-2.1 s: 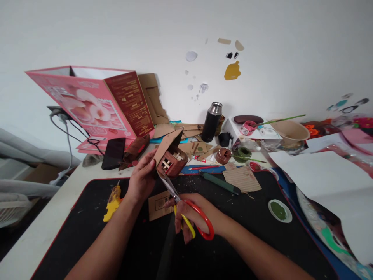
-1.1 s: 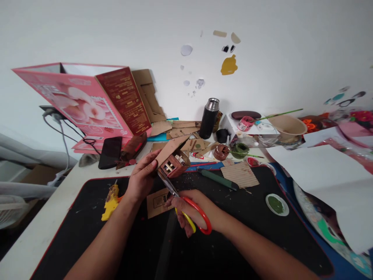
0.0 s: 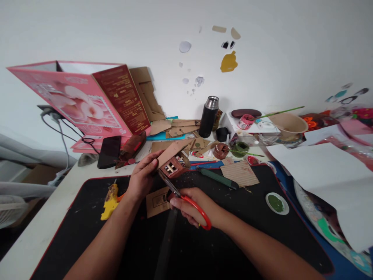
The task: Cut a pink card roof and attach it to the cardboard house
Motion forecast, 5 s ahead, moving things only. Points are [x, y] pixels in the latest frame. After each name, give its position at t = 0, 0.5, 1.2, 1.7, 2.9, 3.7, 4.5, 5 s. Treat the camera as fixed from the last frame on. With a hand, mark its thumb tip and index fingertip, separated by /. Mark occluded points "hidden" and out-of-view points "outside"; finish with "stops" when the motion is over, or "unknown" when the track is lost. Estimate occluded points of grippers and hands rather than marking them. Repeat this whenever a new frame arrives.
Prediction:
cardboard house on a boat-shaped base: [173, 160] [174, 161] [175, 164] [175, 162] [180, 164] [180, 164] stops
left hand: [158, 159]/[160, 152] [159, 159]/[161, 154] [160, 161]/[162, 155] [157, 160]/[162, 154] [161, 160]/[168, 156] stops
right hand: [168, 200]/[174, 207] [168, 202]/[176, 208] [170, 206]/[177, 211] [171, 206]/[174, 211] [174, 196]/[172, 207] [174, 197]/[177, 209] [172, 201]/[178, 207] [171, 202]/[178, 208]

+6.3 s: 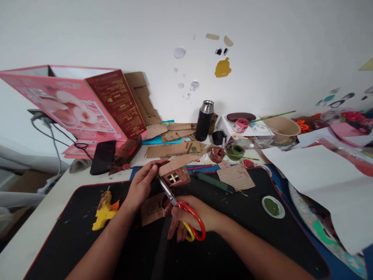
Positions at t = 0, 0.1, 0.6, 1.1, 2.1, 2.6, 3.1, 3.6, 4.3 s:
cardboard house on a boat-shaped base: [175, 171] [174, 171] [169, 166] [153, 155] [159, 159] [162, 161] [157, 155] [144, 149] [145, 149]
scissors with red and yellow handles: [179, 208] [178, 209] [178, 217] [196, 196] [200, 215] [200, 215] [200, 215] [199, 204] [200, 203]
left hand: [159, 164]/[165, 162] [160, 165]/[165, 162] [153, 162]/[156, 160] [136, 156]/[141, 153] [149, 160]/[153, 158] [155, 164]/[157, 166] [148, 157]/[154, 157] [134, 155]/[142, 152] [141, 161]/[147, 152]
right hand: [170, 209]/[166, 214] [170, 215]/[166, 215] [171, 234]/[160, 224] [190, 206]/[194, 196] [174, 178]/[174, 180] [164, 180]/[166, 182] [176, 176]/[177, 180] [208, 233]/[203, 215] [208, 226]/[201, 206]

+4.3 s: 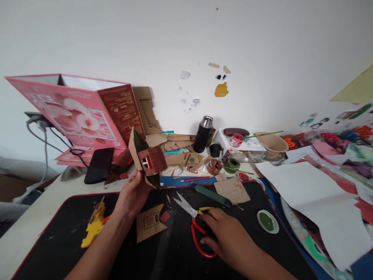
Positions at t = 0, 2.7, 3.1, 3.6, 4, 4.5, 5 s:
cardboard house on a boat-shaped base: [147, 159] hidden [150, 167] [150, 166] [150, 166] [153, 166] [150, 162]
scissors with red and yellow handles: [198, 217] [186, 215] [184, 211] [182, 210] [182, 211] [182, 213] [190, 224]
right hand: [206, 242]/[199, 220] [181, 217]/[174, 216] [179, 212]/[170, 211] [174, 214]/[169, 209] [170, 215]/[168, 212] [172, 214]/[171, 213] [186, 236]/[185, 224]

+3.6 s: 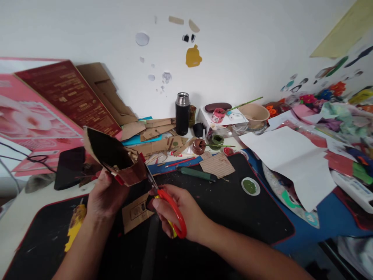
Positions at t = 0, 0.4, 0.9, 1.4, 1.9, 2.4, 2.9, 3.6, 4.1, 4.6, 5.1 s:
cardboard house on a boat-shaped base: [118, 159] [118, 159] [122, 158] [120, 154] [122, 154] [140, 158] [146, 162] [139, 160] [144, 162] [150, 164] [153, 166]
scissors with red and yellow handles: [160, 197] [161, 198] [162, 199] [176, 205] [176, 209] [177, 214] stops
left hand: [110, 174]/[116, 159] [110, 174]/[117, 156] [113, 171]/[122, 157] [109, 164]/[114, 153] [111, 165]/[121, 156] [129, 171]/[138, 160] [135, 175]/[143, 163] [134, 165]/[139, 162] [139, 168]/[145, 161] [145, 168]/[151, 164] [149, 170]/[154, 166]
right hand: [147, 204]/[148, 198] [142, 206]/[147, 202] [146, 204]/[152, 201] [173, 218]/[172, 206] [181, 221]/[177, 210] [156, 186]/[159, 191] [157, 175]/[159, 187] [159, 162]/[161, 175] [167, 159]/[169, 169] [164, 164]/[166, 168] [162, 166]/[165, 170]

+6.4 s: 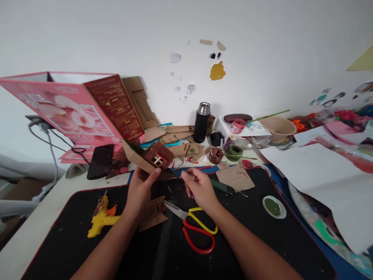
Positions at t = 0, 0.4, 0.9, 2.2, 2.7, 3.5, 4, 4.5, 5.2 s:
cardboard house on a boat-shaped base: [151, 159] [146, 158] [142, 158] [138, 157] [141, 159] [145, 159] [143, 159] [146, 160] [148, 160]
scissors with red and yellow handles: [190, 222] [189, 220] [191, 220] [185, 186] [174, 183] [180, 179] [177, 181] [174, 183] [172, 185]
left hand: [161, 167]/[155, 159] [158, 165]/[147, 157] [157, 165]/[144, 157] [156, 166]/[142, 161] [159, 168]/[146, 163] [157, 167]/[145, 158] [156, 166]/[142, 158] [160, 170]/[147, 162] [162, 172]/[144, 161]
right hand: [182, 172]/[183, 180] [182, 222]/[182, 208] [201, 238]/[192, 225] [188, 178]/[182, 196] [173, 177]/[167, 180] [179, 172]/[176, 184] [177, 179]/[166, 175] [162, 181]/[163, 182] [158, 188]/[160, 183]

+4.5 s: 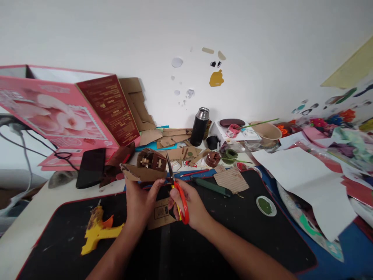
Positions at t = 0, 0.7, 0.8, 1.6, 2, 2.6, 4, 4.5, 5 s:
scissors with red and yellow handles: [177, 189] [174, 191] [174, 191] [173, 191] [173, 192] [179, 190] [193, 210] [193, 207] [195, 218]
left hand: [162, 176]/[147, 168] [164, 178]/[143, 168] [164, 178]/[142, 167] [166, 177]/[143, 167] [166, 177]/[144, 167] [160, 172]/[145, 166] [137, 170]/[146, 166] [143, 169]/[151, 163] [148, 171]/[155, 170]
right hand: [167, 188]/[165, 189] [162, 195]/[162, 190] [161, 196]/[162, 190] [162, 193]/[162, 189] [162, 192]/[162, 189] [169, 188]/[169, 193] [198, 206]/[177, 205] [185, 207]/[179, 204] [195, 213]/[189, 205]

